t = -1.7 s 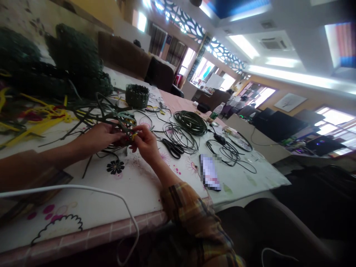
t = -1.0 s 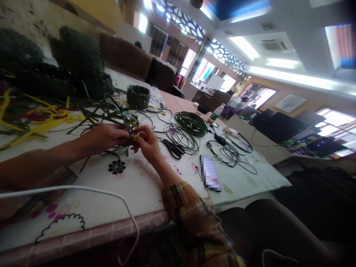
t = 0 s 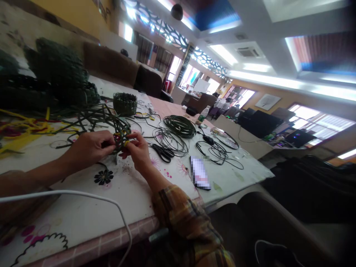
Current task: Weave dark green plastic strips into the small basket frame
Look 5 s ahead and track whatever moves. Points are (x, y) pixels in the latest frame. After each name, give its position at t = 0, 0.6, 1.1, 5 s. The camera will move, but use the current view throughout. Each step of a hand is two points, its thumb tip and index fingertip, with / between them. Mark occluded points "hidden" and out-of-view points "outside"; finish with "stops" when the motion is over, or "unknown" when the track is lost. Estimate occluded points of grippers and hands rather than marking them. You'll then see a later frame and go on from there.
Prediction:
small unfinished basket with loose dark green strips: (119, 135) (111, 139) (113, 141) (111, 142)
left hand: (116, 146)/(112, 149) (112, 152)/(115, 153) (120, 154)/(123, 153) (121, 153)/(119, 159)
right hand: (124, 144)/(128, 139) (117, 148)/(120, 143) (116, 147)/(122, 139) (118, 145)/(120, 145)

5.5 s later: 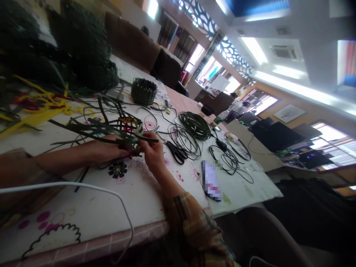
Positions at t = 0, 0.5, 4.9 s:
left hand: (131, 152)/(131, 152) (131, 144)/(133, 148) unknown

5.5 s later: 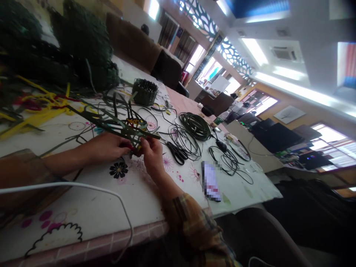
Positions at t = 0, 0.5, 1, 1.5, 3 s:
small unfinished basket with loose dark green strips: (132, 133) (132, 133) (131, 134) (137, 133) (130, 122)

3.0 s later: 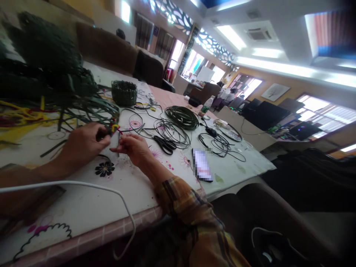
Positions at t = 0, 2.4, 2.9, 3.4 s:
small unfinished basket with loose dark green strips: (107, 122) (109, 132) stops
left hand: (109, 136)/(106, 135) (118, 144)/(118, 140) unknown
right hand: (119, 137)/(124, 139) (119, 141)/(120, 145) stops

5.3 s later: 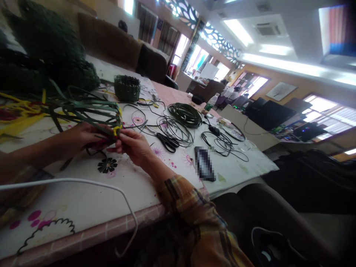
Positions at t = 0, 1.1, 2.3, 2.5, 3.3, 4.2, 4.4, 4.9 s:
small unfinished basket with loose dark green strips: (111, 125) (119, 123) (116, 126) (114, 128) stops
left hand: (109, 139)/(113, 138) (119, 137)/(119, 140) (114, 143)/(123, 144) (117, 142)/(122, 145) (120, 146)/(121, 152) (116, 143)/(121, 149) (116, 145)/(122, 149) (114, 148)/(122, 151)
right hand: (116, 134)/(117, 133) (116, 128)/(122, 137) (121, 138)/(122, 132) (117, 138)/(119, 131) (115, 142)/(121, 137) stops

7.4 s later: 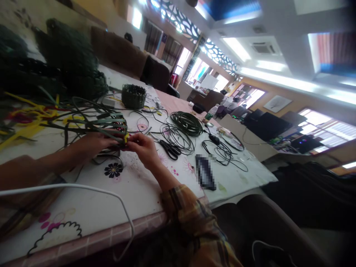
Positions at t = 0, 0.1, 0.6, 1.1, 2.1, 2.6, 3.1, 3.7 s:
left hand: (124, 142)/(127, 137) (126, 142)/(128, 136) (130, 141)/(132, 139) (128, 145)/(129, 144) (132, 145)/(130, 139) unknown

